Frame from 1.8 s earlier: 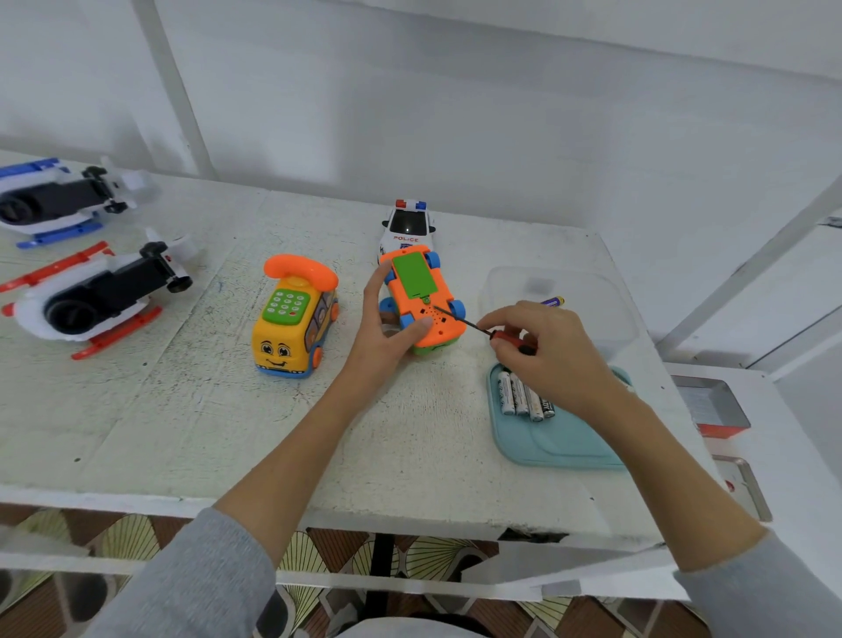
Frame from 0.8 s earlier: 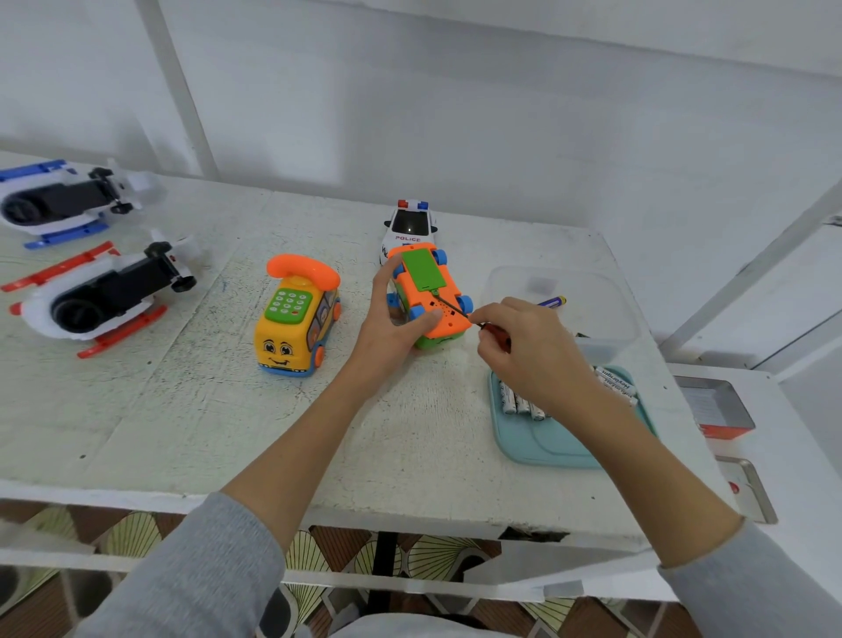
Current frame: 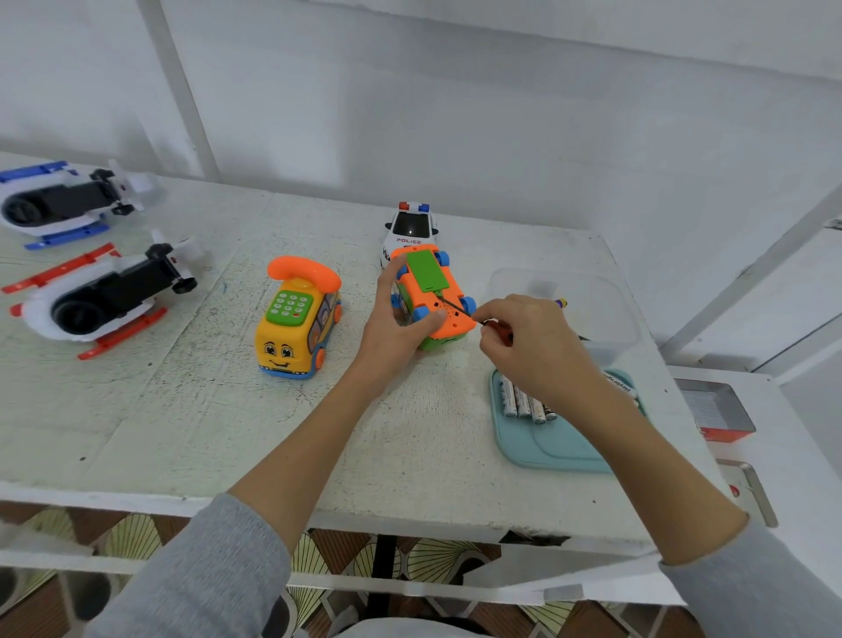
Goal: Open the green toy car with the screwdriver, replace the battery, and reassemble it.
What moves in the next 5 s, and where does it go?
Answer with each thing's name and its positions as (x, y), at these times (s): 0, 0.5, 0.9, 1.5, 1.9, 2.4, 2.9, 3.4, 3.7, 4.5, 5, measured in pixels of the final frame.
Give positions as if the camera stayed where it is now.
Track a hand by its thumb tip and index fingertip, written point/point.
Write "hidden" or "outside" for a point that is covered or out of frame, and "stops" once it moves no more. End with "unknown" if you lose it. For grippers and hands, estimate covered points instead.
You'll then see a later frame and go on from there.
green and orange toy car: (430, 295) (428, 291) (425, 288) (424, 289) (420, 291) (419, 294) (423, 293) (422, 292) (427, 293) (421, 276) (439, 260)
red-handled screwdriver: (488, 325) (486, 325) (479, 323) (492, 313) (486, 310) (485, 310) (485, 312) (476, 312) (480, 307) (516, 328) (479, 396)
green battery cover: (426, 271) (423, 267) (417, 262) (416, 264) (414, 265) (410, 267) (415, 268) (413, 264) (422, 266) (474, 304) (430, 387)
white battery: hidden hidden hidden hidden hidden hidden hidden hidden hidden (424, 257) (463, 248)
green battery: hidden hidden hidden hidden hidden hidden hidden hidden hidden (414, 256) (428, 239)
left hand: (444, 311)/(406, 254) (443, 307)/(406, 252) (439, 301)/(399, 250) (434, 304)/(397, 250) (429, 304)/(395, 248) (425, 306)/(390, 251) (431, 308)/(396, 250) (430, 301)/(392, 249) (434, 306)/(403, 246) (432, 301)/(411, 228) (447, 290)/(420, 219)
right hand: (486, 319)/(468, 311) (482, 321)/(466, 309) (476, 324)/(461, 312) (496, 312)/(477, 306) (489, 308)/(469, 301) (487, 308)/(468, 302) (487, 309)/(467, 303) (480, 310)/(460, 300) (477, 303)/(458, 274) (517, 330)/(488, 305) (472, 398)/(439, 382)

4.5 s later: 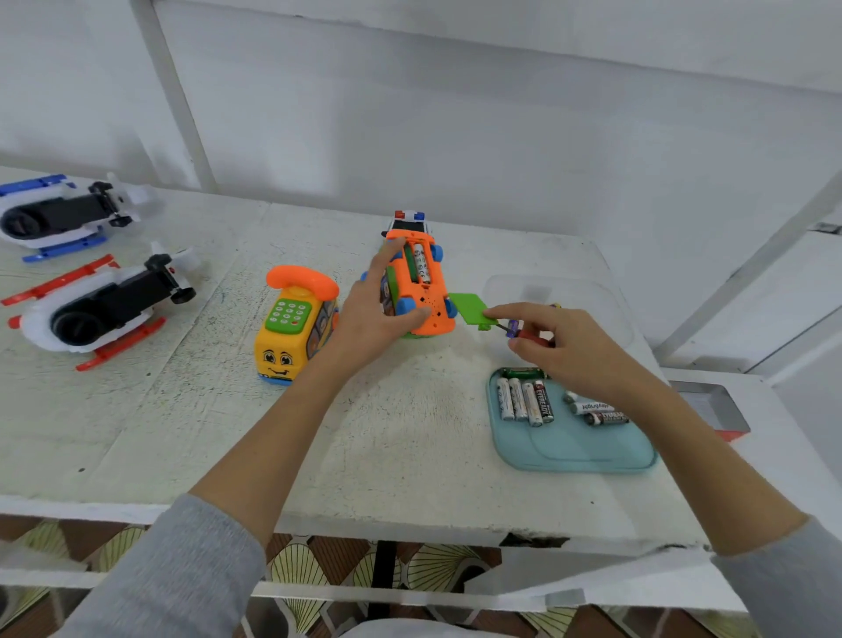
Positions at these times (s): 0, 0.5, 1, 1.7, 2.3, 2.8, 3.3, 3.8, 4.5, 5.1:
green and orange toy car: (417, 283) (435, 266) (446, 265) (511, 272) (545, 262) (555, 252) (555, 252) (558, 241) (556, 239) (557, 248)
red-handled screwdriver: (512, 332) (476, 400) (537, 402) (596, 269) (638, 261) (653, 270) (656, 288) (613, 278) (615, 285) (629, 257)
green battery cover: (470, 309) (428, 392) (426, 402) stops
white battery: (421, 263) (458, 254) (489, 245) (632, 237) (691, 231) (667, 239) (659, 295) (659, 295) hidden hidden
green battery: (410, 263) (423, 246) (440, 246) (512, 255) (547, 252) (556, 253) (560, 245) (562, 228) (558, 219) (561, 240)
left hand: (429, 307)/(407, 236) (443, 296)/(416, 227) (454, 299)/(432, 226) (511, 309)/(513, 228) (527, 296)/(562, 222) (524, 281)/(580, 235) (524, 278)/(576, 227) (540, 273)/(575, 205) (548, 269)/(560, 197) (536, 281)/(577, 215)
right hand: (513, 334)/(484, 310) (470, 402)/(436, 386) (536, 407)/(498, 395) (596, 268)/(571, 247) (635, 255)/(612, 238) (645, 268)/(630, 262) (647, 284)/(631, 278) (604, 270)/(587, 259) (607, 276)/(592, 259) (626, 247)/(609, 236)

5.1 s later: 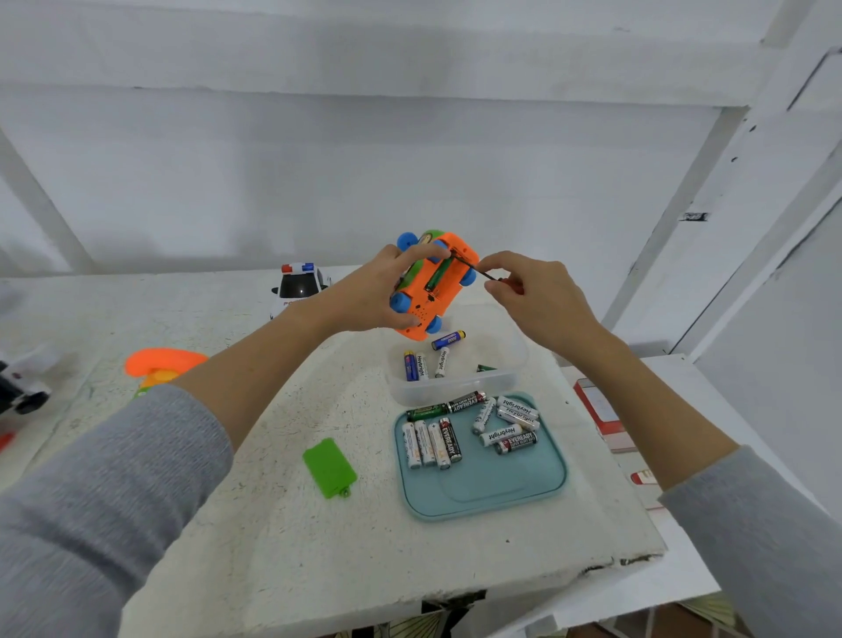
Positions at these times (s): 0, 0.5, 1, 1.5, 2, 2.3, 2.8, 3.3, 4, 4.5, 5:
green and orange toy car: (434, 283) (440, 285) (447, 289) (409, 267) (306, 299) (287, 340) (300, 364) (301, 373) stops
red-handled screwdriver: (500, 281) (509, 286) (515, 302) (498, 322) (358, 466) (331, 521) stops
green battery: (438, 274) (446, 287) (455, 307) (454, 355) stops
black and silver battery: (450, 439) (450, 439) (450, 439) (450, 439) (450, 439) (450, 439) (450, 438) (449, 437) (338, 368) (309, 346) (309, 345)
left hand: (422, 317)/(444, 249) (415, 315)/(455, 265) (422, 318)/(471, 279) (403, 303)/(410, 226) (316, 337)/(270, 261) (311, 374)/(253, 302) (317, 397)/(269, 329) (321, 408)/(272, 332) stops
right hand: (493, 274)/(477, 264) (503, 282)/(488, 278) (510, 302)/(497, 298) (492, 318)/(473, 313) (360, 474)/(350, 463) (334, 526)/(328, 508) (377, 481)/(367, 463) (448, 450)/(435, 410) (337, 369)/(340, 347) (307, 345)/(308, 329) (311, 353)/(312, 347)

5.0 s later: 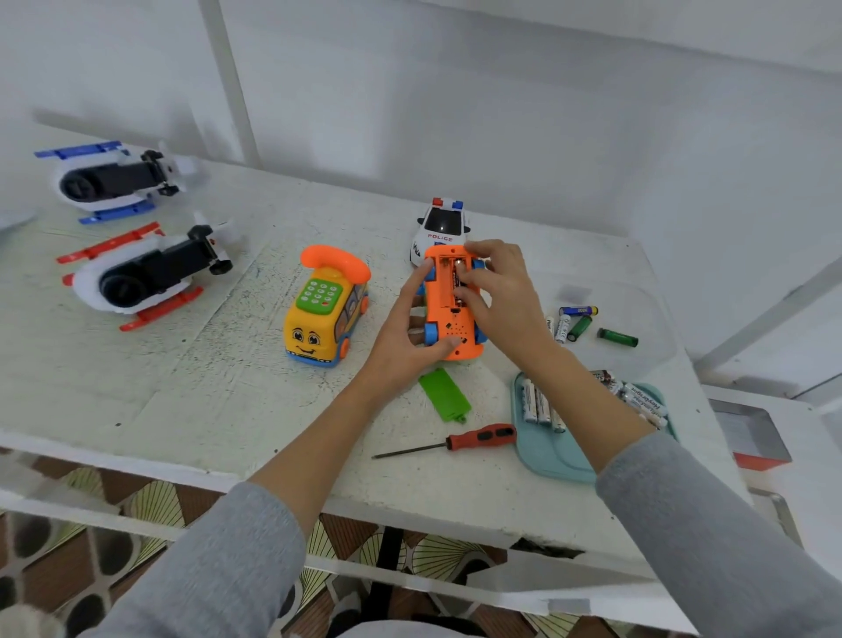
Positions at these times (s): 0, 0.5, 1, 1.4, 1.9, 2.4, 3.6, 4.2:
green and orange toy car: (451, 303) (453, 303) (452, 302) (450, 302) (451, 303) (450, 303) (452, 303) (428, 287)
black and silver battery: (459, 279) (459, 283) (458, 283) (459, 283) (457, 273) (457, 266) (459, 270) (429, 266)
white battery: (556, 417) (556, 417) (555, 407) (565, 382) (467, 282) (447, 284) (447, 282) (415, 270)
left hand: (460, 337)/(431, 257) (462, 340)/(429, 262) (458, 339)/(431, 262) (460, 340)/(430, 260) (457, 338)/(423, 261) (458, 340)/(430, 257) (456, 346)/(433, 260) (443, 323)/(397, 258)
right hand: (459, 288)/(459, 282) (551, 383)/(545, 368) (548, 426)/(544, 385) (563, 381)/(565, 358) (477, 286)/(473, 270) (453, 307)/(449, 285) (452, 299)/(451, 298) (463, 380)/(458, 370)

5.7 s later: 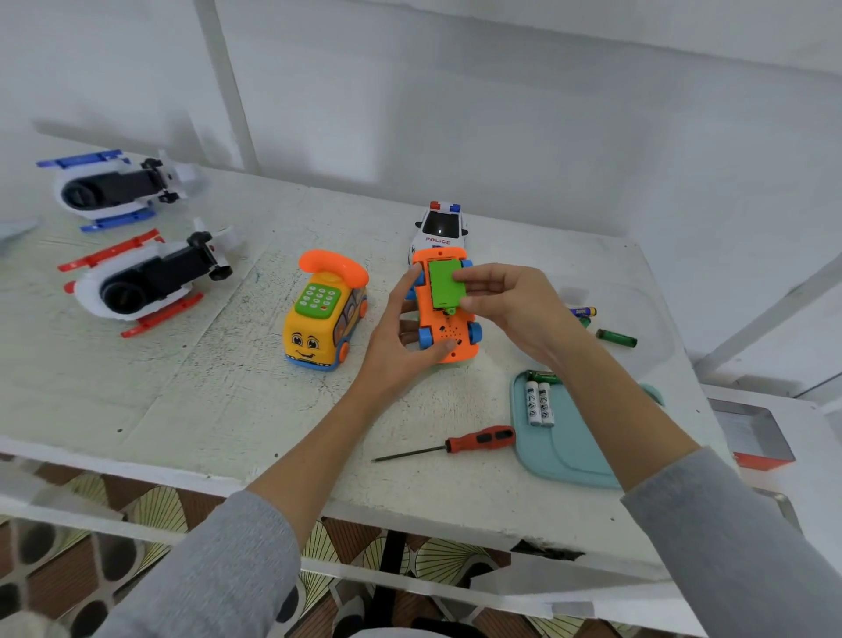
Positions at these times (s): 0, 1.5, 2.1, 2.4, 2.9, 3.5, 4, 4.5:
green and orange toy car: (446, 305) (446, 304) (448, 304) (438, 302) (431, 298) stops
red-handled screwdriver: (453, 445) (453, 445) (453, 445) (453, 445) (455, 441) (521, 334) stops
right hand: (461, 305)/(453, 277) (444, 311)/(450, 283) (455, 319)/(452, 310) (481, 346)/(467, 333) (467, 448)/(454, 433) (530, 345)/(526, 341) stops

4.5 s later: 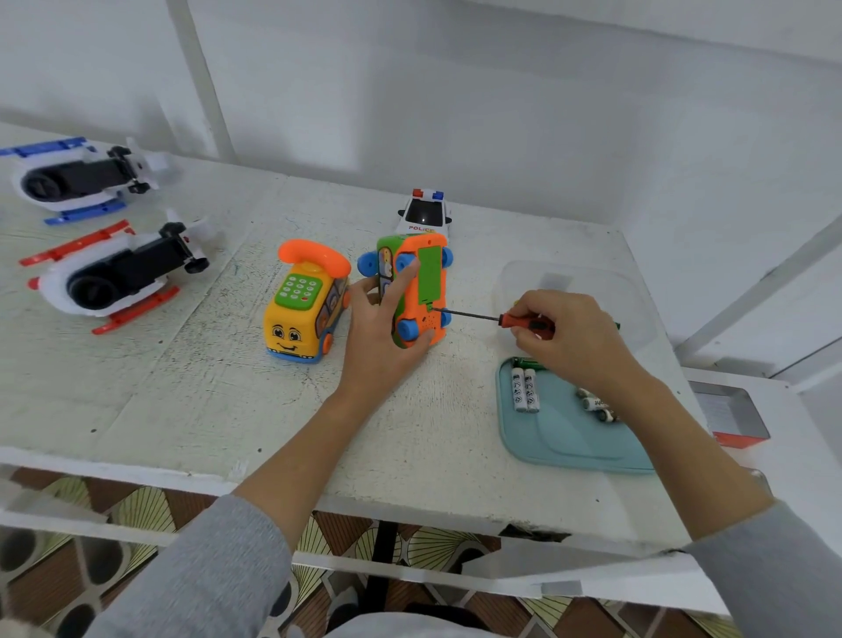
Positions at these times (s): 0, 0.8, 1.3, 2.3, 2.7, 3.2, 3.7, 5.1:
right hand: (516, 327)/(509, 322) (510, 316)/(518, 312) (511, 316)/(519, 300) (513, 309)/(527, 290) (518, 307)/(536, 290) (522, 308)/(538, 286) (518, 315)/(538, 287) (508, 323)/(518, 301)

